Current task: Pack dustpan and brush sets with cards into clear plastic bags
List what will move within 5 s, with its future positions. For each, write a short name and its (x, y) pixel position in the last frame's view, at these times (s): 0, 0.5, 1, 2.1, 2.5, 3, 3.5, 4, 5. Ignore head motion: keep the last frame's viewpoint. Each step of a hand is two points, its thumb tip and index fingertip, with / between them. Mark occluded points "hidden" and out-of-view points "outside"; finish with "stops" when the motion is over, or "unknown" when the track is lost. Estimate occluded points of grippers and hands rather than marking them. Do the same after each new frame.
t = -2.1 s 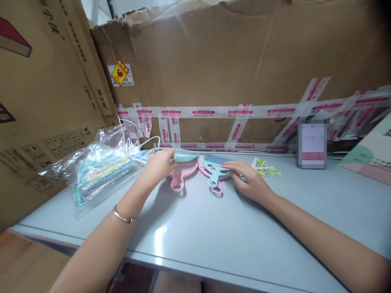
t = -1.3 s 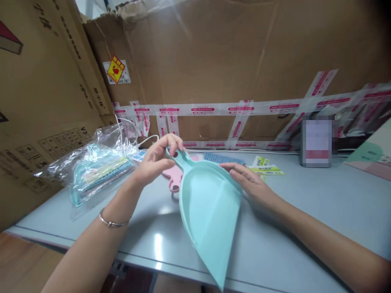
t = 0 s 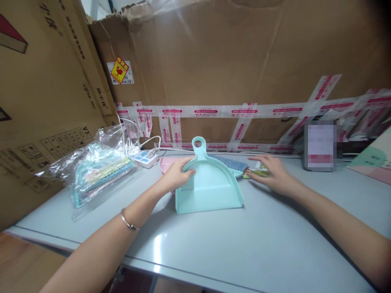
teal dustpan: (208, 185) (212, 187) (199, 185) (219, 197) (220, 198) (221, 201) (221, 201) (220, 202) (222, 196)
teal hand brush: (231, 165) (234, 164) (250, 169) (217, 187) (217, 188) (218, 191) (218, 191) (217, 191) (221, 185)
left hand: (195, 171)/(201, 159) (200, 170)/(206, 157) (200, 170)/(203, 157) (211, 170)/(213, 169) (210, 169)/(213, 171) (211, 171)/(208, 179) (210, 170)/(206, 180) (210, 170)/(205, 180) (209, 169)/(208, 176)
right hand: (248, 174)/(248, 163) (251, 166)/(245, 164) (266, 156)/(263, 160) (228, 174)/(221, 172) (228, 175)/(222, 177) (227, 173)/(218, 177) (227, 174)/(219, 179) (224, 173)/(215, 175) (244, 159)/(237, 166)

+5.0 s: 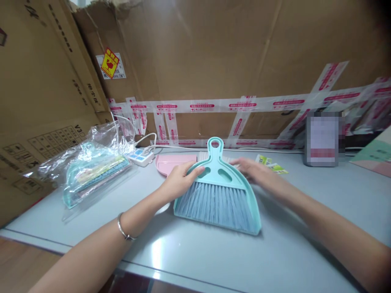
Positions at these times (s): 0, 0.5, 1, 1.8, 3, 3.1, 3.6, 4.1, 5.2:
teal dustpan: (217, 195) (211, 189) (203, 169) (205, 176) (221, 172) (221, 172) (218, 182) (215, 186) (221, 178)
teal hand brush: (216, 184) (211, 180) (204, 165) (205, 170) (217, 164) (217, 165) (211, 173) (209, 178) (215, 171)
green printed label card: (277, 169) (267, 167) (251, 173) (213, 186) (230, 171) (230, 172) (229, 178) (224, 180) (225, 180)
clear plastic bag: hidden hidden hidden hidden (100, 144) (101, 141) (171, 135) (176, 142) (187, 148)
left hand: (204, 167)/(203, 174) (200, 164)/(201, 168) (196, 162)/(197, 166) (206, 179)/(197, 159) (135, 146)/(121, 154) (132, 141)/(123, 146) (175, 149)/(176, 135) (175, 152)/(180, 139) (192, 161)/(190, 146)
right hand: (240, 156)/(234, 163) (273, 163)/(281, 171) unknown

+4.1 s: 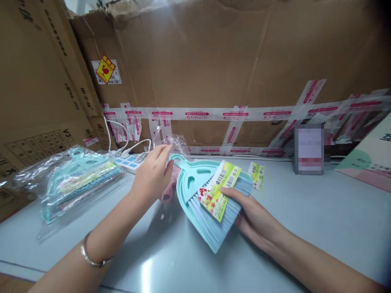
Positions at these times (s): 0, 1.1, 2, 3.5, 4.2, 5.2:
teal dustpan: (211, 196) (217, 188) (216, 182) (214, 176) (214, 184) (211, 169)
teal hand brush: (205, 188) (211, 180) (212, 174) (212, 170) (212, 178) (212, 165)
green printed label card: (220, 190) (220, 190) (218, 192) (210, 174) (212, 185) (212, 164)
clear plastic bag: (171, 150) (182, 156) (202, 151) (206, 157) (209, 171) (211, 163)
left hand: (169, 160)/(174, 147) (187, 169)/(185, 154) (203, 182)/(204, 172) (194, 173)/(191, 161) (197, 179)/(192, 175) (191, 179)/(192, 174)
right hand: (219, 187)/(215, 181) (220, 185)/(217, 179) (217, 188)/(215, 176) (230, 175)/(229, 171) (224, 182)/(219, 179) (229, 189)/(219, 168)

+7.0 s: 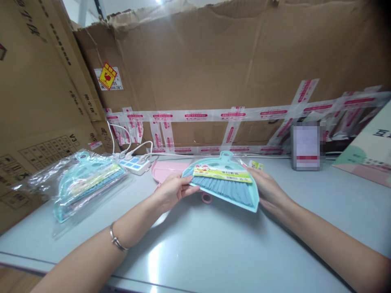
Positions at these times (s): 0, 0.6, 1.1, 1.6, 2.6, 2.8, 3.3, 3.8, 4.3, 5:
teal dustpan: (224, 180) (209, 177) (219, 184) (219, 259) outside outside (223, 284) (218, 265) (219, 263) outside
teal hand brush: (224, 175) (209, 172) (218, 180) (216, 243) (223, 274) (224, 274) (220, 265) (215, 249) (215, 245) (223, 276)
green printed label card: (222, 173) (207, 170) (215, 176) (217, 233) (225, 266) (225, 273) (223, 262) (219, 246) (218, 242) (225, 264)
clear plastic bag: (224, 171) (210, 170) (217, 176) (217, 243) (225, 274) (225, 276) (222, 270) (219, 262) (221, 267) outside
left hand: (194, 178)/(200, 177) (189, 168)/(188, 166) (192, 176)/(187, 169) (185, 274)/(176, 226) (162, 291)/(165, 251) outside/(157, 264) outside/(158, 256) outside/(167, 286) outside outside

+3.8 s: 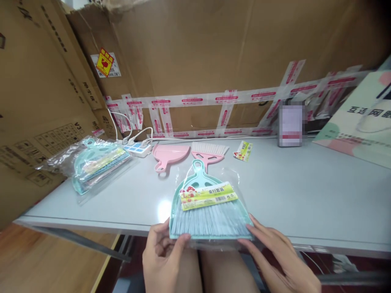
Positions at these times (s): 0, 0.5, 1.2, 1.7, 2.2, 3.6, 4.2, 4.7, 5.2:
teal dustpan: (208, 208) (208, 207) (211, 219) (209, 210) (209, 210) hidden (335, 161) stops
teal hand brush: (206, 199) (206, 197) (209, 209) (207, 201) (207, 201) hidden (334, 158) stops
green printed label card: (208, 196) (208, 194) (211, 202) (211, 200) (208, 198) hidden (338, 160) stops
clear plastic bag: (208, 206) (210, 209) (212, 219) (209, 210) (209, 210) hidden (337, 160) stops
pink dustpan: (170, 154) (170, 154) (170, 154) (170, 154) (170, 154) (170, 154) (168, 152) (172, 137) (207, 156)
pink brush with white bristles: (208, 155) (208, 155) (208, 155) (208, 155) (208, 155) (208, 155) (208, 155) (208, 155) (220, 146)
left hand: (186, 229)/(171, 223) (193, 259)/(172, 230) (179, 257)/(189, 254) (180, 229)/(184, 225) (175, 220)/(174, 206) (159, 174)/(150, 162) (156, 163)/(157, 164) (143, 114)/(143, 100) (192, 146)/(194, 139)
right hand: (249, 242)/(246, 228) (244, 248)/(250, 227) (265, 256)/(261, 261) (248, 226)/(243, 217) (230, 217)/(241, 202) unknown

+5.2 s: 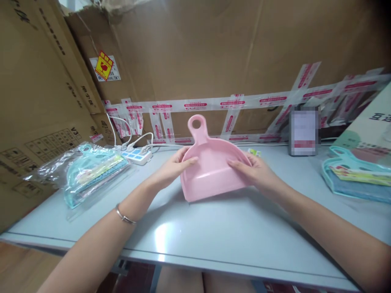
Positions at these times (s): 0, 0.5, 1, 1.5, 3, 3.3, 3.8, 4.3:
pink dustpan: (214, 168) (208, 184) (207, 189) (200, 196) (212, 207) (213, 203) (213, 202) (205, 181)
pink brush with white bristles: (230, 156) (247, 145) (265, 134) (217, 186) (207, 194) (208, 190) (209, 190) (201, 172)
left hand: (197, 158)/(198, 148) (197, 167)/(203, 160) (198, 170)/(203, 165) (209, 168)/(212, 169) (206, 170)/(199, 184) (205, 167)/(197, 179) (210, 170)/(206, 177) (195, 158)/(194, 164)
right hand: (230, 157)/(222, 156) (225, 175)/(222, 172) (280, 125)/(276, 128) (222, 165)/(222, 169) (211, 178)/(205, 180) (215, 169)/(211, 174) (247, 158)/(260, 156) (247, 153)/(254, 145)

